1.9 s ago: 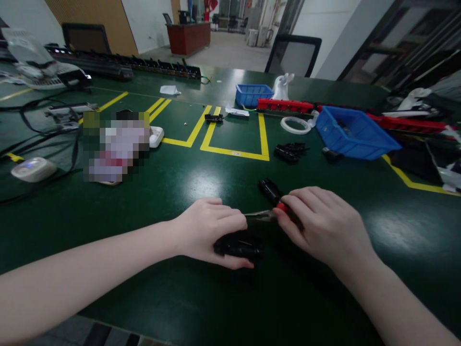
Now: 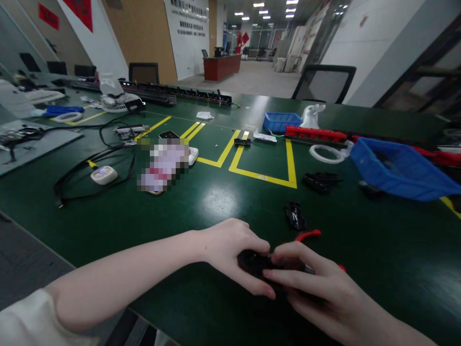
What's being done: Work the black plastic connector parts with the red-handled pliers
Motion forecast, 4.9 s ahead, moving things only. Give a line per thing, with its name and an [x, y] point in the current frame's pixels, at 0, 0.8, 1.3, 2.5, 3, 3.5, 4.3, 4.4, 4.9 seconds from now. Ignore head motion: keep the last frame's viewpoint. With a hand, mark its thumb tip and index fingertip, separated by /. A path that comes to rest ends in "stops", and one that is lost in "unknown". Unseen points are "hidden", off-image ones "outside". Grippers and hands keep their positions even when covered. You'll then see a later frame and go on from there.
red-handled needle-nose pliers: [306, 242] [306, 242] [306, 242] [306, 242] [306, 242] [309, 266] [301, 264] [304, 254] [302, 250]
black plastic connector body: [256, 263] [263, 272] [262, 276] [265, 278] [263, 277] [264, 259] [253, 233] [254, 234] [251, 239]
left hand: [276, 304]/[254, 265] [275, 297]/[255, 261] [281, 304]/[260, 267] [288, 298]/[260, 264] [284, 293]/[260, 263] [286, 278]/[257, 251] [258, 246]/[267, 221] [258, 247]/[268, 222] [262, 251]/[270, 227]
right hand: [292, 278]/[262, 272] [285, 274]/[276, 278] [306, 302]/[285, 297] [287, 274]/[277, 279] [289, 276]/[277, 282] [307, 268]/[290, 255] [309, 272]/[298, 243] [311, 266]/[303, 238] [308, 263]/[303, 237]

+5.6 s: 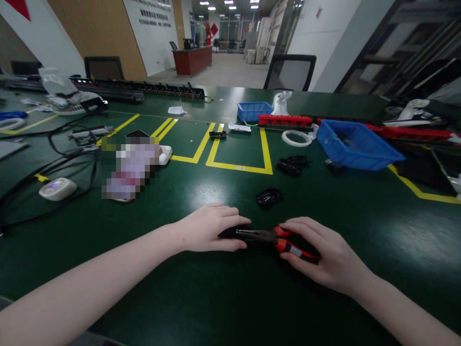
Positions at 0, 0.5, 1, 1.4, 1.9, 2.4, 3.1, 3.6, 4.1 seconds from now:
red-handled needle-nose pliers: [280, 239] [285, 240] [286, 241] [287, 240] [293, 242] [290, 247] stops
black plastic connector body: [234, 233] [237, 228] [237, 228] [237, 228] [236, 230] [242, 241] stops
left hand: [245, 246]/[251, 224] [248, 242]/[245, 232] [246, 245]/[243, 237] [247, 245]/[246, 234] [244, 246]/[250, 228] [249, 256]/[245, 234] [251, 256]/[243, 235] [249, 250]/[251, 225] [243, 246]/[251, 230]
right hand: [285, 248]/[279, 227] [286, 253]/[283, 231] [288, 252]/[284, 232] [289, 251]/[284, 232] [294, 253]/[290, 232] [293, 258]/[287, 236] [295, 259]/[288, 238] stops

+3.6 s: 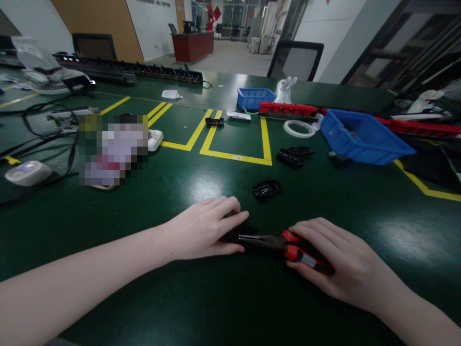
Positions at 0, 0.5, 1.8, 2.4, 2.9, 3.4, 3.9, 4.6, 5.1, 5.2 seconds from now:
red-handled needle-nose pliers: [290, 245] [289, 245] [301, 235] [299, 226] [291, 237] [287, 239] [289, 240] [298, 233] [299, 239] [298, 238]
black plastic connector body: [238, 235] [236, 234] [248, 235] [235, 231] [232, 226] [232, 226] [235, 227] stops
left hand: [242, 246]/[247, 219] [237, 241]/[246, 224] [243, 239]/[251, 221] [237, 237]/[248, 230] [236, 236]/[243, 233] [237, 236]/[243, 233] [236, 234]/[248, 225] [236, 236]/[243, 230] stops
right hand: [293, 257]/[288, 234] [295, 256]/[290, 234] [308, 247]/[302, 225] [303, 234]/[298, 207] [288, 249]/[291, 223] [283, 253]/[283, 230] [286, 254]/[285, 238] [291, 248]/[295, 219] [299, 236]/[292, 223] [288, 243]/[293, 224]

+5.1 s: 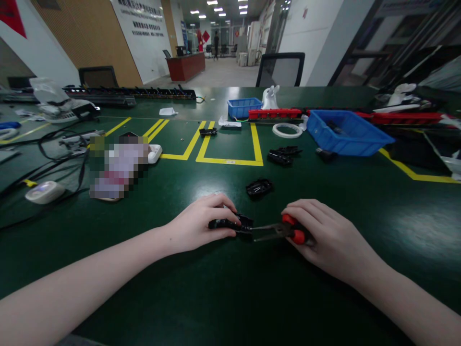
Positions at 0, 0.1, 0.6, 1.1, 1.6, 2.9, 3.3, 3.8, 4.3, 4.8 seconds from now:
red-handled needle-nose pliers: [290, 229] [289, 228] [281, 229] [281, 227] [282, 228] [286, 229] [289, 232] [290, 235] [289, 233] [291, 223]
black plastic connector body: [232, 225] [231, 225] [230, 224] [230, 225] [229, 226] [241, 224] [240, 227] stops
left hand: [234, 231]/[241, 225] [233, 231]/[240, 226] [234, 232]/[239, 228] [235, 232]/[240, 228] [233, 233]/[242, 223] [253, 245]/[239, 220] [253, 246]/[247, 218] [253, 250]/[244, 225] [253, 248]/[245, 224] [252, 246]/[245, 223]
right hand: [289, 227]/[283, 215] [280, 233]/[284, 217] [269, 238]/[279, 219] [269, 232]/[280, 222] [270, 232]/[283, 226] [274, 233]/[285, 232] [281, 235]/[288, 235] [287, 238]/[287, 238] [287, 236]/[287, 235] [281, 228]/[284, 218]

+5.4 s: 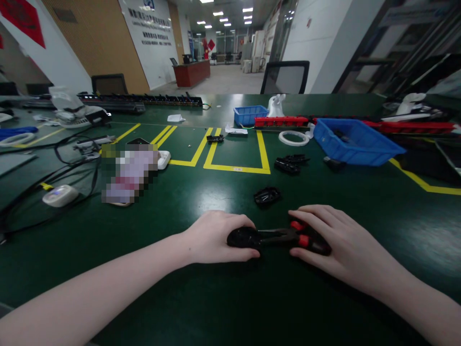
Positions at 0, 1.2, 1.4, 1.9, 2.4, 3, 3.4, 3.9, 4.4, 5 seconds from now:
red-handled needle-nose pliers: [298, 235] [295, 228] [294, 224] [301, 234] [299, 237] [297, 241] [293, 240] [296, 240] [291, 242] [293, 243]
left hand: [259, 256]/[256, 234] [256, 251]/[268, 207] [256, 252]/[269, 215] [258, 254]/[264, 227] [258, 256]/[263, 229] [257, 259]/[263, 226] [257, 255]/[252, 227] [258, 254]/[237, 235] stops
right hand: [295, 249]/[290, 214] [303, 234]/[296, 208] [302, 233]/[297, 208] [308, 240]/[301, 214] [308, 246]/[299, 218] [305, 251]/[298, 226] [299, 251]/[289, 223] [302, 250]/[293, 227] [298, 252]/[291, 230] [301, 253]/[292, 231]

